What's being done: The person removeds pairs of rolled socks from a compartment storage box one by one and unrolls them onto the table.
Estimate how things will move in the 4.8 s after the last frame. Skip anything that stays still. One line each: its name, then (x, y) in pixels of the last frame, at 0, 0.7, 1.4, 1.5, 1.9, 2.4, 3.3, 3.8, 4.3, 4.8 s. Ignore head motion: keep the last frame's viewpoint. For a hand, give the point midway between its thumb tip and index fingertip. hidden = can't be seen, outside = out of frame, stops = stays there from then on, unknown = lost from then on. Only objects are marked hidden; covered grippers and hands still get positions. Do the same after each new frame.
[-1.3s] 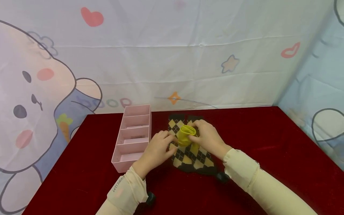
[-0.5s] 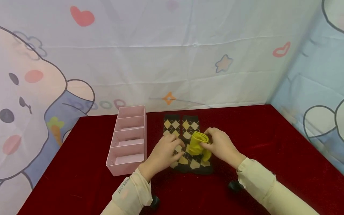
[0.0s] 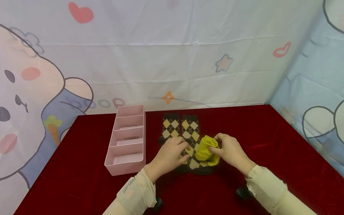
yellow sock with cartoon face: (207, 150) (218, 150) (220, 152) (221, 152) (219, 152) (218, 152) (218, 151) stops
yellow sock with cartoon face: (207, 150) (218, 150) (220, 152) (221, 152) (219, 152) (218, 152) (218, 151) stops
left hand: (187, 150) (199, 157) (212, 158) (213, 158) (212, 161) stops
right hand: (208, 143) (220, 140) (220, 144) (220, 145) (219, 146) (216, 146) (213, 139) (212, 133) stops

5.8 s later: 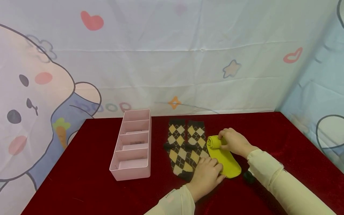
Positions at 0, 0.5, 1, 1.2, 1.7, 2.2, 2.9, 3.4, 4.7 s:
yellow sock with cartoon face: (224, 156) (223, 156) (221, 154) (221, 153) (220, 152) (220, 151) (220, 150) stops
yellow sock with cartoon face: (224, 156) (223, 156) (221, 154) (221, 153) (220, 152) (220, 151) (219, 151) (219, 150) hidden
right hand: (216, 141) (215, 139) (214, 134) (213, 131) (212, 127) (210, 129) (211, 126) (214, 120) (212, 122)

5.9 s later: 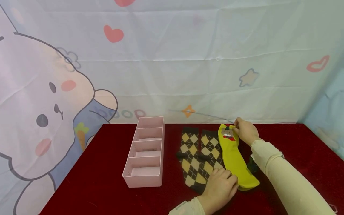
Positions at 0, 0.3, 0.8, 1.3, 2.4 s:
yellow sock with cartoon face: (233, 158) (233, 157) (234, 155) (238, 156) (250, 156)
yellow sock with cartoon face: hidden hidden (225, 159) (225, 156) (231, 155)
left hand: (231, 178) (232, 177) (232, 176) (234, 176) (252, 178)
right hand: (229, 127) (230, 125) (231, 123) (235, 124) (245, 126)

